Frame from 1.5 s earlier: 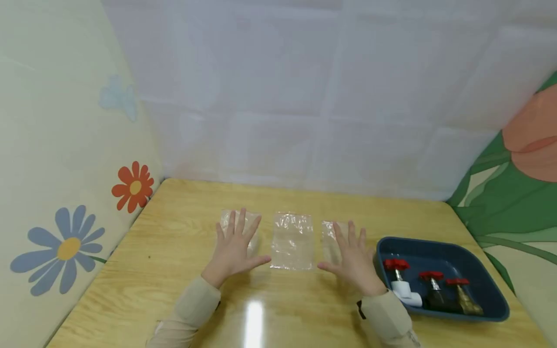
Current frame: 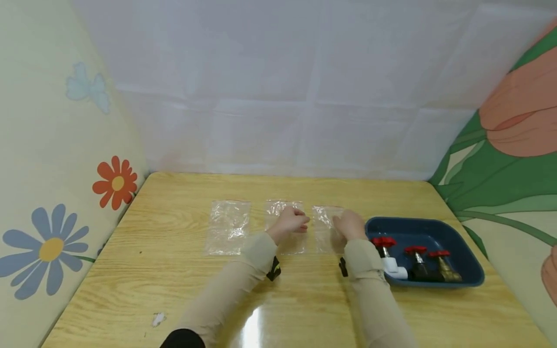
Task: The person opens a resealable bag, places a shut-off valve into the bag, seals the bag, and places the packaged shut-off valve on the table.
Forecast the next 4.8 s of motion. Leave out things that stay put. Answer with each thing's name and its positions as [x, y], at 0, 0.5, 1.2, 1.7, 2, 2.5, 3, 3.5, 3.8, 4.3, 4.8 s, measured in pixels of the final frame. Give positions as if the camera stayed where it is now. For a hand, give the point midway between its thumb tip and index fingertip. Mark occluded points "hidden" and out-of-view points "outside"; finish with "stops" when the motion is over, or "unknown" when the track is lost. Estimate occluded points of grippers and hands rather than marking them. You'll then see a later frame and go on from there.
clear resealable plastic bag: [329, 229] [329, 229] [330, 230] [329, 228] [329, 228] [330, 228] [324, 230] [315, 234] [310, 239] [306, 247] [303, 252]
left hand: [309, 219] [318, 219] [322, 220] [322, 221] [320, 222] [315, 219] [312, 217] [303, 222] [299, 229] [292, 240] [287, 247]
right hand: [342, 225] [342, 223] [345, 224] [348, 224] [349, 225] [352, 219] [344, 224] [334, 229] [329, 235] [325, 246] [323, 251]

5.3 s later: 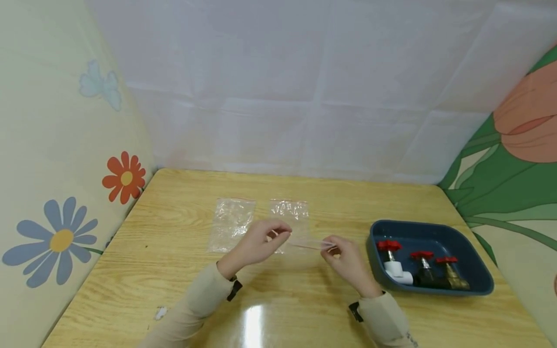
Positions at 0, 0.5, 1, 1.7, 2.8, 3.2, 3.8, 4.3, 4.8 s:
left hand: [294, 237] [305, 243] [303, 240] [302, 239] [300, 230] [300, 233] [298, 240] stops
right hand: [325, 252] [324, 251] [330, 247] [315, 246] [312, 255] [313, 257] [313, 255] [312, 256] [319, 249]

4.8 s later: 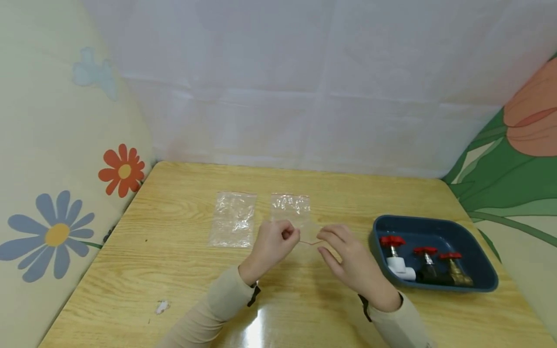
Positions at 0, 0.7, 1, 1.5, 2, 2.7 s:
right hand: [321, 245] [372, 240] [395, 242] [424, 244] [445, 248] [448, 255]

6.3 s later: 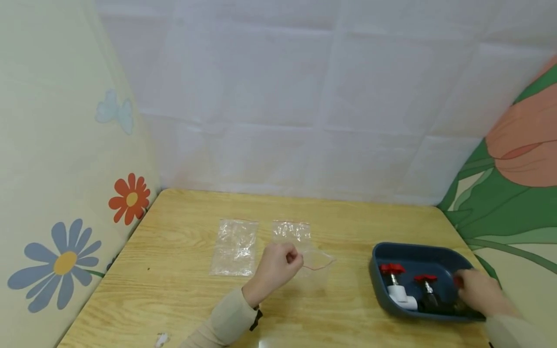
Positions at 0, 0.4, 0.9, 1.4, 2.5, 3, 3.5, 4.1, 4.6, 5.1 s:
brass shut-off valve with red handwheel: [461, 298] [463, 290] [457, 278] [441, 267] [394, 251] [377, 243] [358, 239] [334, 240] [325, 245] [321, 251]
right hand: [467, 289] [474, 285] [472, 277] [452, 261] [402, 241] [385, 234] [366, 229] [340, 230] [331, 235] [327, 242]

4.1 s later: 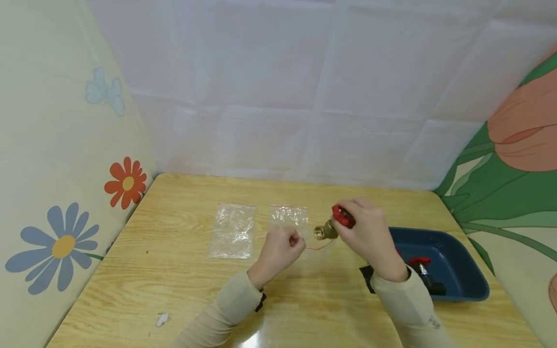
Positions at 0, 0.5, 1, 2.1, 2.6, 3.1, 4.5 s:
clear resealable plastic bag: [313, 249] [313, 252] [313, 254] [312, 261] [311, 262] [310, 265] [309, 278]
brass shut-off valve with red handwheel: [332, 225] [323, 230] [319, 236] [314, 245] [314, 248] [314, 254] [313, 267]
left hand: [302, 246] [303, 246] [304, 245] [308, 246] [311, 246] [312, 252] [309, 263]
right hand: [339, 215] [329, 220] [325, 227] [316, 244] [318, 247] [317, 251] [314, 264]

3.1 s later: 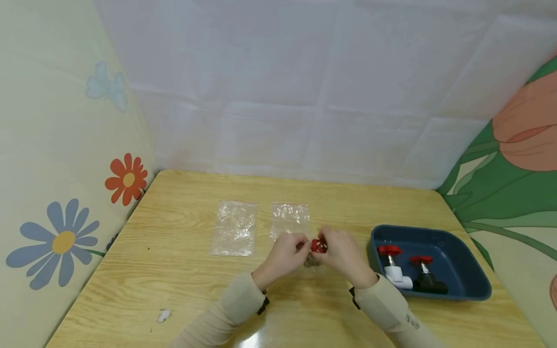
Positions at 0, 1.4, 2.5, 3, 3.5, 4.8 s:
clear resealable plastic bag: [312, 264] [311, 276] stops
brass shut-off valve with red handwheel: [316, 252] [315, 266] [315, 269] stops
left hand: [314, 250] [311, 262] [311, 262] [309, 262] [306, 259] [307, 269]
right hand: [319, 250] [316, 263] [329, 261] [329, 264] stops

